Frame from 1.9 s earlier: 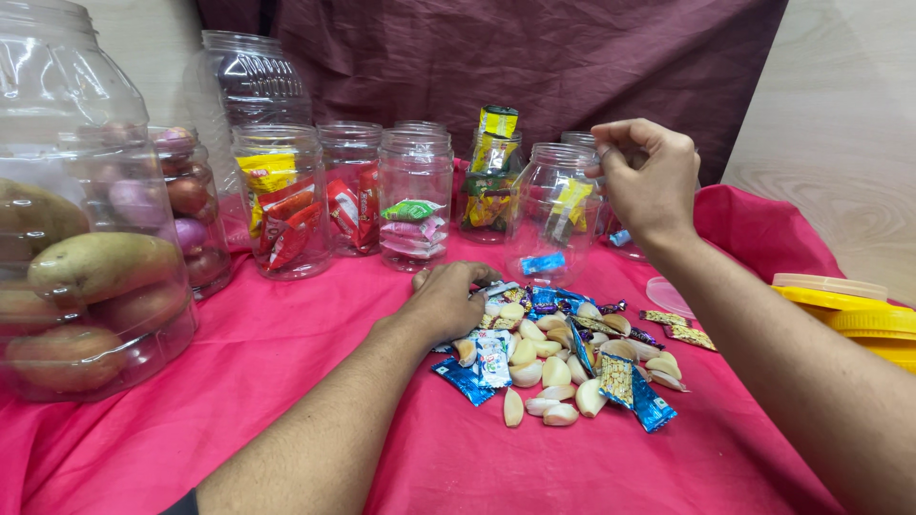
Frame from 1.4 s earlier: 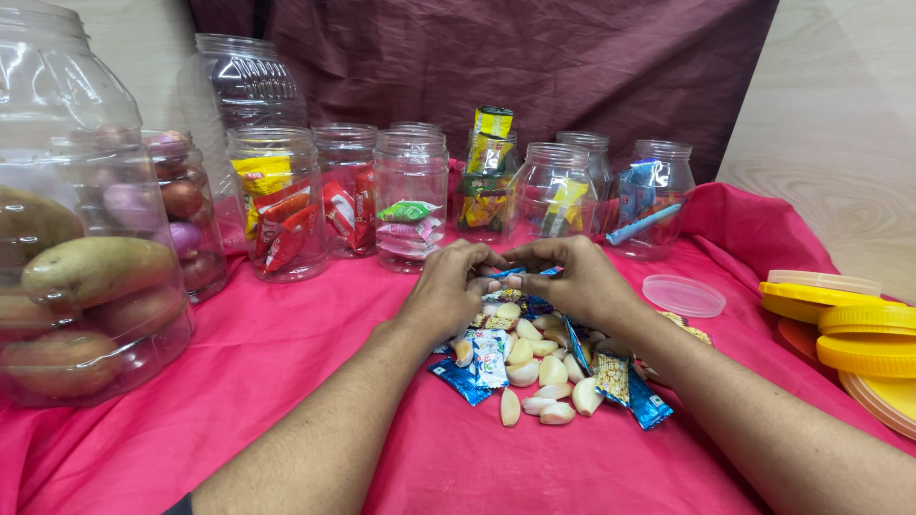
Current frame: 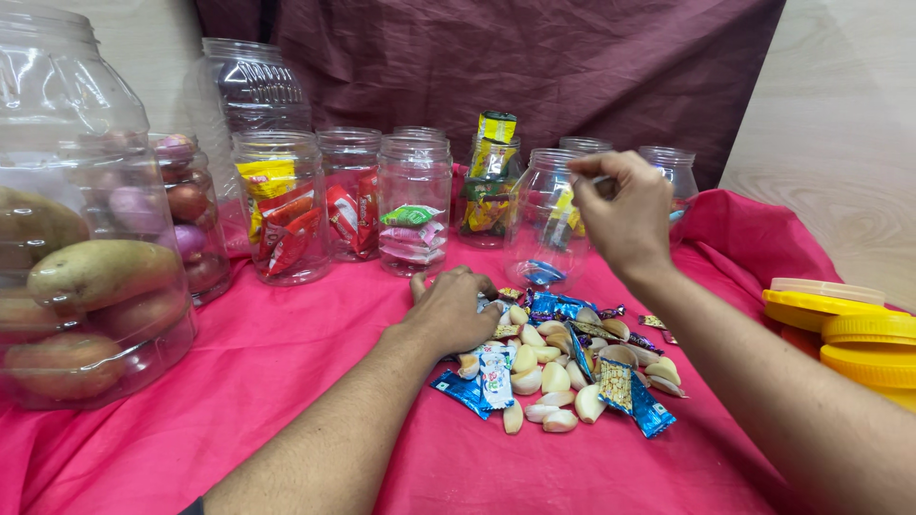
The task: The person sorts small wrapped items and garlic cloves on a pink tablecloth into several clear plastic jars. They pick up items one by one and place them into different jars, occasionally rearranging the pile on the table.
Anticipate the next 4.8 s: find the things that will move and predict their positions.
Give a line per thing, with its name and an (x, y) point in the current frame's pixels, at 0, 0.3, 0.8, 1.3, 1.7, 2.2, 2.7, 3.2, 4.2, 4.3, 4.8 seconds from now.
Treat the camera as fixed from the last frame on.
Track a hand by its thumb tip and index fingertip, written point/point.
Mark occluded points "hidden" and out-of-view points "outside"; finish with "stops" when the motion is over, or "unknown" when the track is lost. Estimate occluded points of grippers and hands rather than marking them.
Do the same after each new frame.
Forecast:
blue and white candy packet: hidden (483, 301) (493, 299) (504, 284) (516, 281) (545, 216) (576, 138) (558, 266) stops
blue and white candy packet: hidden hidden hidden hidden hidden hidden (493, 310) (469, 288) (577, 145) (598, 124) (579, 160)
left hand: (495, 312)/(489, 297) (503, 315)/(493, 300) (504, 312)/(497, 294) (507, 289)/(508, 275) (515, 276)/(509, 270) (494, 277)/(503, 264) (476, 300)/(480, 292) (490, 302)/(491, 290) (502, 279)/(510, 268) (520, 295)/(533, 279) (544, 330)/(561, 300)
right hand: (574, 178)/(571, 165) (532, 267)/(526, 254) (515, 301)/(505, 279) (517, 277)/(512, 270) (530, 263)/(530, 262) (569, 199)/(567, 190) (592, 122)/(592, 113) (561, 213)/(555, 205) (585, 159)/(584, 143) (605, 135)/(606, 115) (598, 135)/(600, 119)

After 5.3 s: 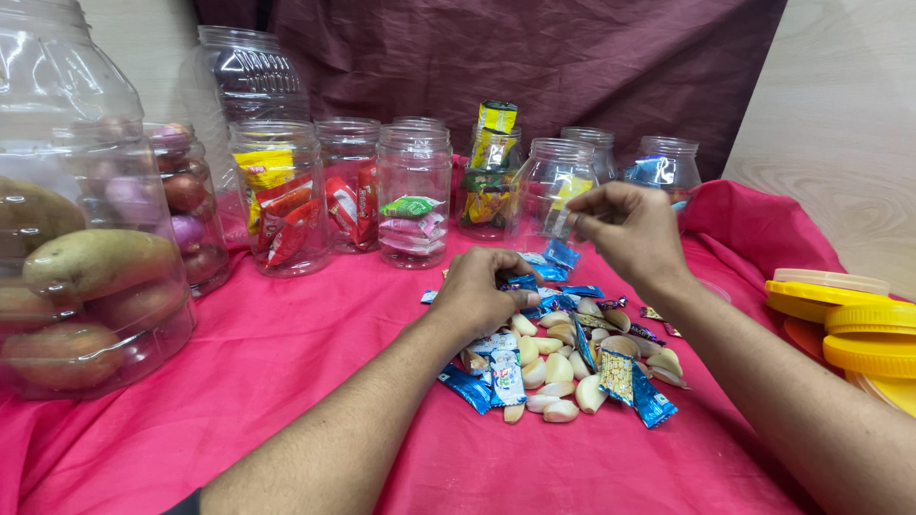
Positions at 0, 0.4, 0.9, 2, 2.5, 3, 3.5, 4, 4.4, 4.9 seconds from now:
blue and white candy packet: (521, 282) (528, 274) (532, 258) (582, 129) hidden hidden hidden hidden hidden hidden
blue and white candy packet: (552, 303) (552, 303) (552, 303) hidden (516, 286) (543, 271) (542, 258) (606, 139) (579, 144) hidden
left hand: (535, 301)/(533, 280) (520, 265)/(518, 260) (520, 253)/(519, 242) (527, 309)/(546, 311) (531, 297)/(539, 288) (523, 272)/(526, 256) (547, 272)/(539, 246) (516, 258)/(514, 258) (525, 288)/(526, 281) (522, 287)/(524, 280)
right hand: (569, 216)/(567, 206) (540, 279)/(531, 276) (548, 264)/(540, 246) (604, 114)/(607, 104) (571, 239)/(567, 231) (555, 264)/(551, 270) (563, 260)/(556, 249) (627, 142)/(625, 134) (605, 125)/(610, 110) (564, 288)/(562, 280)

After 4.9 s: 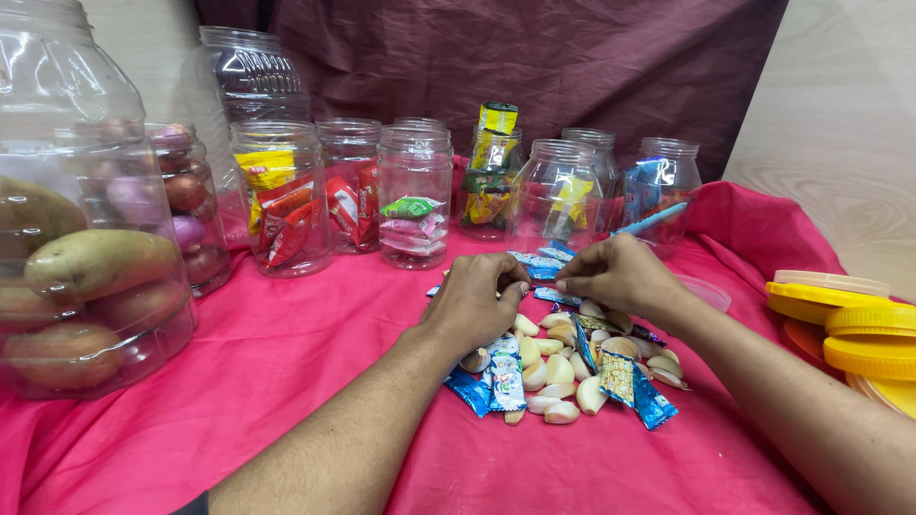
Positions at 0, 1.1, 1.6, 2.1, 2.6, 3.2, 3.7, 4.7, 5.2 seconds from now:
blue and white candy packet: (555, 296) (535, 268) (537, 267) (558, 181) hidden hidden hidden hidden hidden
blue and white candy packet: (581, 290) (581, 290) (581, 290) (581, 290) (581, 290) (572, 289) (562, 286) (537, 217) (582, 119)
left hand: (522, 286)/(523, 279) (519, 275)/(518, 267) (529, 259)/(523, 248) (517, 241)/(510, 232) (519, 270)/(520, 263) (522, 274)/(524, 268) (520, 275)/(522, 269) (495, 236)/(507, 217) (436, 265)/(435, 258)
right hand: (563, 287)/(561, 280) (546, 279)/(537, 265) (550, 274)/(535, 249) (575, 185)/(579, 159) (615, 125)/(622, 113) (582, 302)/(594, 295) (573, 298)/(581, 288) (564, 216)/(560, 205) (599, 116)/(602, 105)

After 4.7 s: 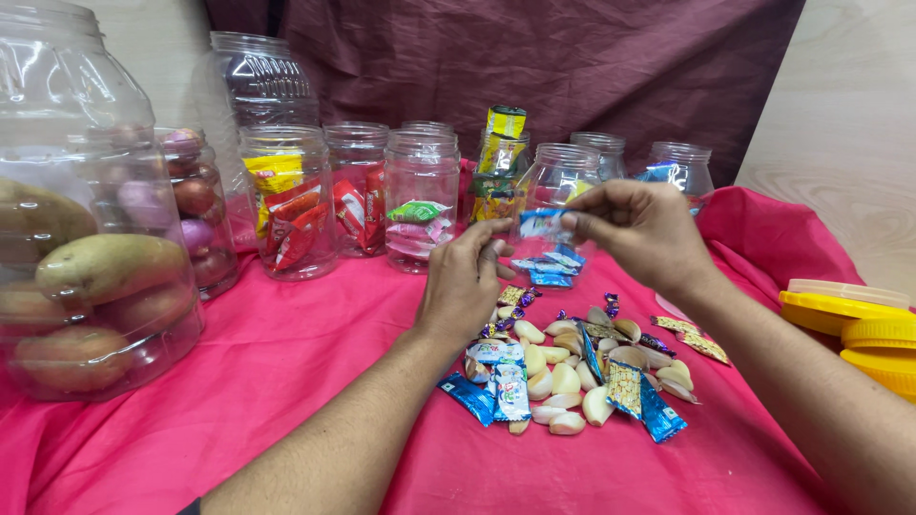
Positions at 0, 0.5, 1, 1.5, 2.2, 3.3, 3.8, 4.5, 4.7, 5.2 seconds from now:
blue and white candy packet: (542, 225) (587, 126) hidden hidden hidden hidden hidden hidden hidden hidden
blue and white candy packet: hidden (455, 303) (467, 307) (502, 267) (564, 196) (525, 254) (525, 254) (525, 254) (525, 254) hidden
blue and white candy packet: hidden (443, 339) (443, 339) (443, 339) (443, 339) (480, 263) (534, 269) (595, 136) (589, 131) hidden
left hand: (500, 243)/(513, 224) (442, 271)/(441, 265) (462, 311)/(441, 296) (497, 264)/(500, 272) (468, 285)/(435, 284) (478, 277)/(468, 279) (527, 277)/(521, 271) (510, 308)/(485, 304) (500, 357)/(476, 338) (492, 361)/(487, 337)
right hand: (571, 223)/(566, 212) (605, 123)/(609, 112) (605, 167)/(604, 153) (525, 287)/(520, 260) (576, 214)/(574, 207) (582, 200)/(578, 190) (539, 279)/(534, 275) (608, 135)/(607, 129) (600, 132)/(602, 123) (609, 189)/(605, 174)

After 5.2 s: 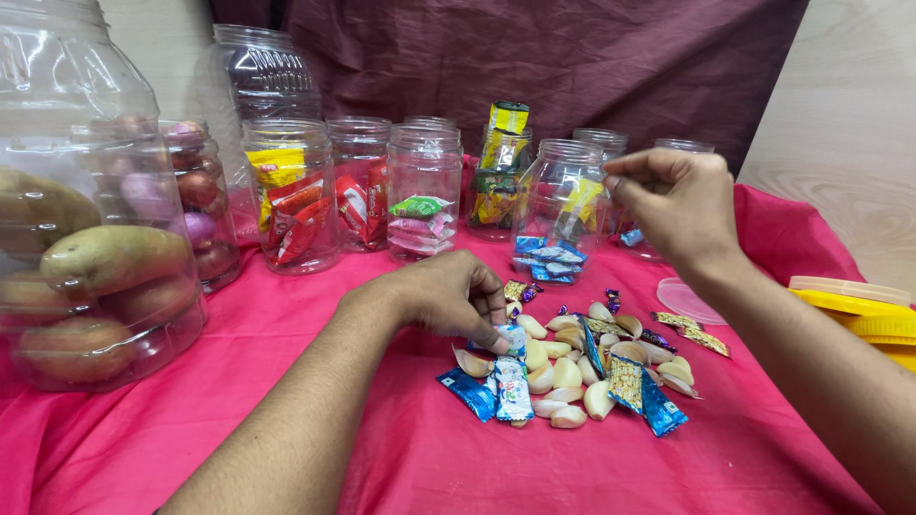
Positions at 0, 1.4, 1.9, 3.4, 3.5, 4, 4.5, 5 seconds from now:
blue and white candy packet: (508, 339) (600, 147) hidden hidden hidden hidden hidden hidden
blue and white candy packet: (591, 349) (591, 349) (593, 335) (606, 112) (601, 108) hidden hidden hidden
blue and white candy packet: (512, 391) (512, 391) (512, 391) (512, 391) (517, 399) (522, 396) (528, 286) (531, 272)
left hand: (496, 354)/(491, 330) (557, 310)/(559, 278) (581, 339)/(589, 314) (522, 361)/(517, 346) (517, 382)/(515, 360) (511, 384)/(503, 369) (514, 267)/(502, 270) (530, 277)/(519, 276)
right hand: (616, 182)/(613, 168) (609, 145)/(609, 142) (614, 145)/(615, 131) (617, 118)/(617, 106) (612, 115)/(617, 102) (615, 137)/(611, 123) (551, 277)/(530, 287) (543, 290)/(537, 286)

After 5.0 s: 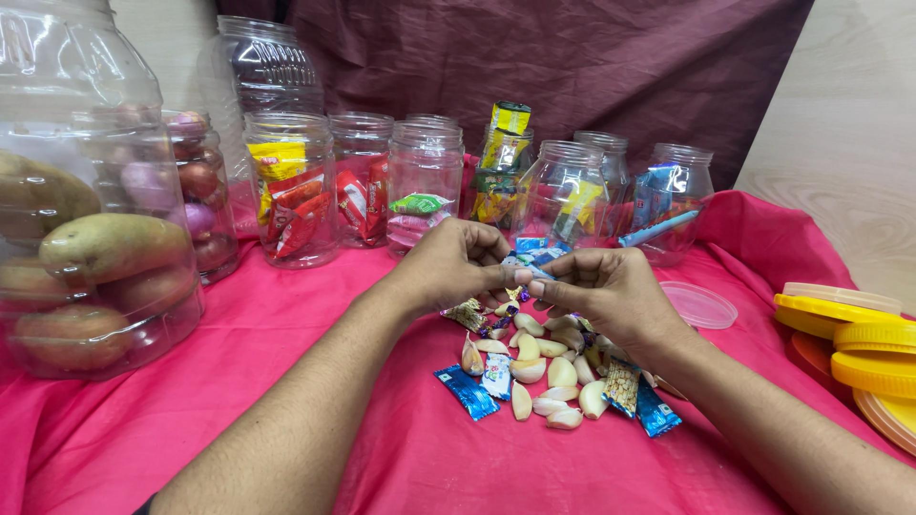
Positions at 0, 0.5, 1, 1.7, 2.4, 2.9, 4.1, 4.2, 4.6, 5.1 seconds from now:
blue and white candy packet: (527, 269) (538, 246) (601, 120) hidden hidden hidden hidden hidden hidden hidden
blue and white candy packet: (467, 392) (467, 392) (467, 392) (473, 385) (491, 341) (529, 286) (568, 238) (600, 204) (622, 117) hidden
blue and white candy packet: (497, 375) (497, 375) (497, 375) (497, 375) (497, 375) (497, 375) (497, 375) (497, 375) (499, 347) (515, 311)
left hand: (526, 273)/(515, 273) (513, 239)/(521, 250) (472, 385)/(450, 354) (454, 385)/(460, 353) (486, 354)/(472, 332) (517, 302)/(502, 287) (507, 268)/(513, 255) (513, 282)/(516, 272) (493, 371)/(501, 342) (501, 318)/(504, 313)
right hand: (538, 287)/(533, 283) (556, 257)/(549, 246) (611, 126)/(609, 121) (597, 210)/(592, 199) (535, 290)/(525, 285) (543, 298)/(532, 287) (576, 242)/(575, 224) (602, 210)/(607, 193) (632, 117)/(638, 105) (616, 148)/(618, 134)

